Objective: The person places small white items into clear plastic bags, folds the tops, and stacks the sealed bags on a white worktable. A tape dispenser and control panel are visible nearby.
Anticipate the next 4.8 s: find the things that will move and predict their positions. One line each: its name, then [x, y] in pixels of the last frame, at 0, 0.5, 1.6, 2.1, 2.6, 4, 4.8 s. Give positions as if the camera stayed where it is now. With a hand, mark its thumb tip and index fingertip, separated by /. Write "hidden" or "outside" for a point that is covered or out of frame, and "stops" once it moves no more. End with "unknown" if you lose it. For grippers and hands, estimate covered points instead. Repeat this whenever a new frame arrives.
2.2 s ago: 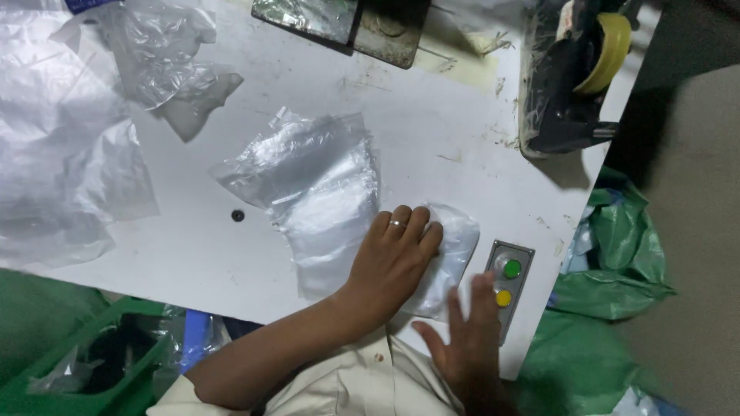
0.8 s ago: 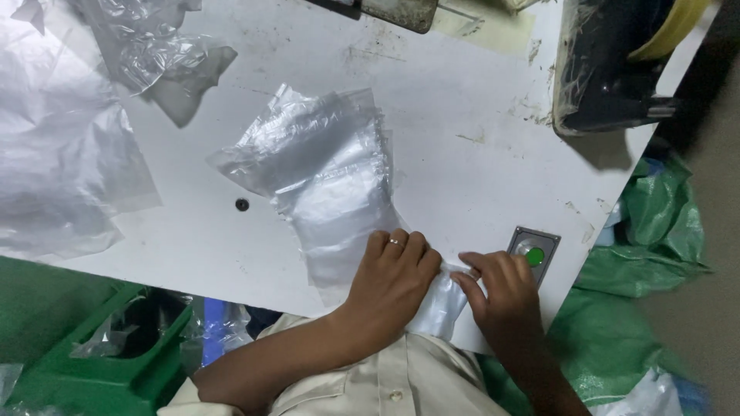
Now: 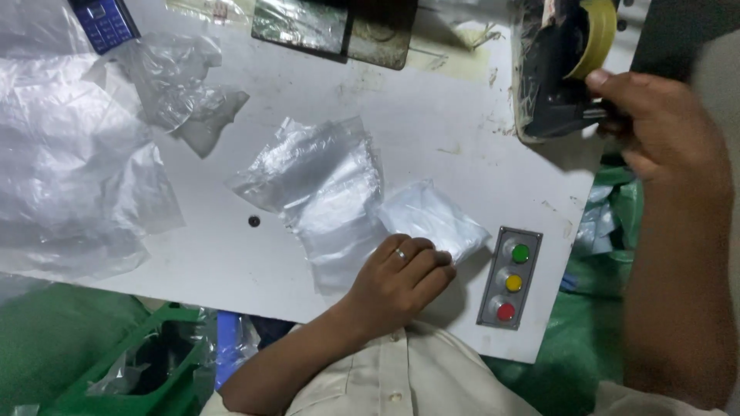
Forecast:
small packet of folded plastic bags: [432, 222] [432, 220] [551, 254] hidden hidden hidden hidden
bluish bundle of clear plastic bags: [321, 196] [321, 196] [321, 196] [321, 196] [345, 209] [427, 277] [383, 290]
left hand: [449, 262]/[446, 272] [444, 256]/[442, 267] [420, 267]/[423, 244] [279, 222]/[263, 215] [321, 210]/[299, 203] [258, 259]/[260, 260] [277, 244]/[272, 244]
right hand: [596, 81]/[599, 94] [586, 147]/[595, 154] [546, 266]/[566, 267] [562, 241]/[567, 233] [361, 266]/[391, 221] [389, 297]/[402, 270] [377, 298]/[379, 257]

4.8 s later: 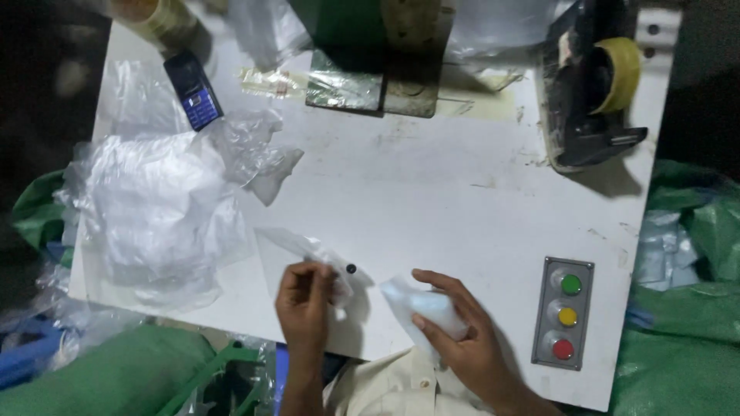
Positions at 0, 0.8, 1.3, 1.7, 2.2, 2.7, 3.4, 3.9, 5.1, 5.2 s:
bluish bundle of clear plastic bags: [425, 314] [421, 295] [381, 261] [393, 252] [435, 250] [417, 282] [422, 303] [436, 282] [421, 248] [419, 243]
single clear plastic bag: [303, 263] [383, 284] [379, 254] [398, 245] [432, 249] [416, 277] [422, 300] [436, 282] [421, 248] [419, 243]
left hand: [325, 271]/[321, 271] [379, 263]/[383, 291] [402, 277]/[397, 281] [408, 274]/[406, 272] [432, 288]/[440, 258] [414, 279]/[418, 248] [417, 300]/[409, 286] [411, 289]/[405, 284] [432, 291]/[432, 301] [441, 283]/[442, 291]
right hand: [417, 318]/[416, 279] [422, 305]/[425, 289] [420, 312]/[412, 288] [464, 322]/[448, 279] [484, 261]/[481, 248] [441, 280]/[436, 254] [436, 302]/[437, 283] [447, 281]/[446, 257] [505, 236]/[505, 256] [459, 260]/[464, 280]

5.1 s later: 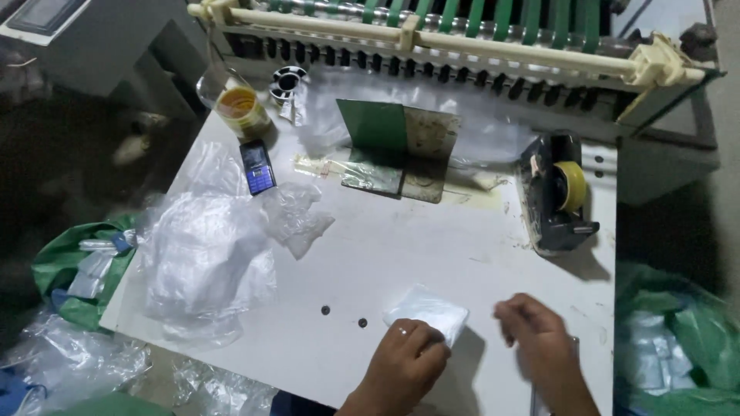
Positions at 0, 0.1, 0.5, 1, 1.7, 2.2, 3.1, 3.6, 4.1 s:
bluish bundle of clear plastic bags: [428, 314] [426, 312] [485, 341] [499, 313] stops
bundle of clear plastic bags: [486, 133] [486, 133] [486, 133] [486, 137] [534, 250] [436, 361] [399, 387] [372, 366] [426, 358]
bundle of clear plastic bags: [324, 121] [324, 121] [324, 121] [326, 115] [389, 272] stops
single clear plastic bag: [428, 314] [426, 312] [485, 341] [499, 313] stops
left hand: [438, 344]/[438, 352] [445, 340]/[446, 346] [452, 307]/[448, 298] [319, 115]/[295, 132] [365, 263]/[371, 251] [410, 381]/[373, 318] [406, 396]/[381, 365] [386, 379]/[395, 375] [249, 284]/[245, 298]
right hand: [499, 305]/[499, 323] [461, 324]/[465, 343] [482, 314]/[494, 297] [492, 130]/[495, 141] [536, 288]/[550, 262] outside/[481, 375] outside/[442, 407] [424, 414]/[423, 382] [444, 386]/[459, 359]

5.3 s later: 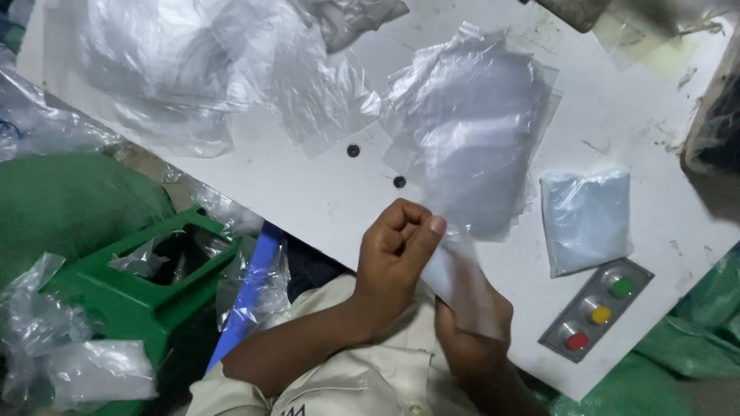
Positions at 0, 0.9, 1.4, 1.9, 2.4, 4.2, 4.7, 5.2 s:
bundle of clear plastic bags: [462, 283] [420, 255] [375, 243] [367, 244] [368, 255] [399, 217] [405, 234] [423, 241]
single clear plastic bag: [460, 272] [391, 229] [374, 238] [367, 233] [368, 246] [399, 217] [405, 234] [423, 241]
left hand: [441, 232]/[439, 241] [434, 277]/[434, 259] [417, 284]/[398, 251] [364, 245]/[356, 215] [364, 245]/[357, 235] [398, 272]/[390, 266] [415, 289]/[412, 286] [424, 292]/[421, 289]
right hand: [445, 311]/[448, 286] [431, 306]/[437, 274] [414, 267]/[408, 252] [391, 233]/[384, 212] [382, 286]/[400, 245] unknown

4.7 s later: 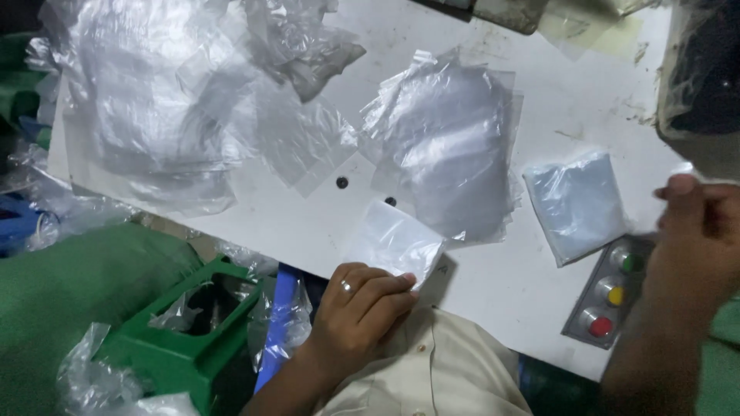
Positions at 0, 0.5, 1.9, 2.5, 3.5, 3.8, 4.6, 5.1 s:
bundle of clear plastic bags: [395, 248] [415, 252] outside hidden hidden hidden hidden hidden
bundle of clear plastic bags: [449, 144] [449, 144] [449, 144] [447, 141] [437, 159] [494, 239] [456, 283] [436, 238]
crumpled clear plastic scrap: [306, 46] [306, 46] [302, 30] [364, 95] [501, 184] [635, 167] hidden hidden
single clear plastic bag: [395, 248] [415, 252] outside hidden hidden hidden hidden hidden
left hand: [413, 298]/[411, 296] [422, 299]/[417, 297] outside [450, 200]/[446, 194] [425, 151]/[386, 139] [445, 241]/[437, 230] [435, 284]/[408, 302] [456, 247]/[450, 249]
right hand: [679, 178]/[673, 201] [436, 274]/[449, 252] outside [475, 245]/[520, 183] [484, 192]/[481, 178] [581, 177]/[570, 178] [508, 293]/[521, 242] [458, 264]/[483, 226]

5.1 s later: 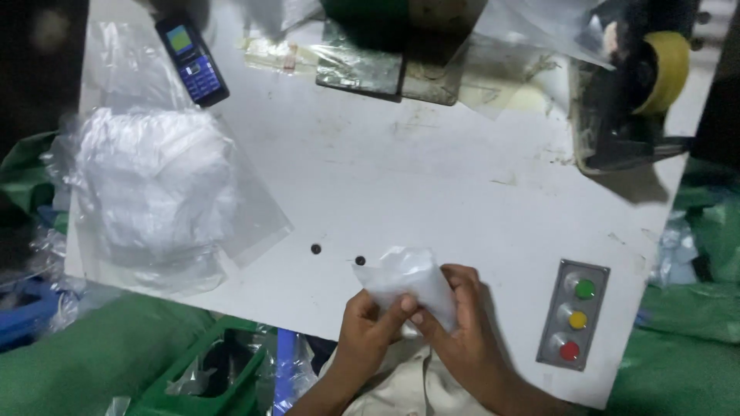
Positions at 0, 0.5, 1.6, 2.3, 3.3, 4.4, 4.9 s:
bundle of clear plastic bags: [407, 287] [442, 283] [389, 291] [397, 286] [414, 244] [421, 314] [374, 249]
single clear plastic bag: hidden [231, 214] [360, 258] [373, 253] [418, 246] [422, 322] [383, 269]
left hand: [412, 301]/[412, 301] [259, 234]/[246, 237] [396, 265]/[394, 275] [400, 276]/[399, 272] [405, 255]/[405, 230] [410, 288]/[402, 286] [392, 296]/[386, 299]
right hand: [421, 313]/[440, 275] [426, 308]/[433, 275] [421, 319]/[400, 281] [418, 320]/[406, 275] [414, 320]/[417, 292] [424, 290]/[427, 275] outside

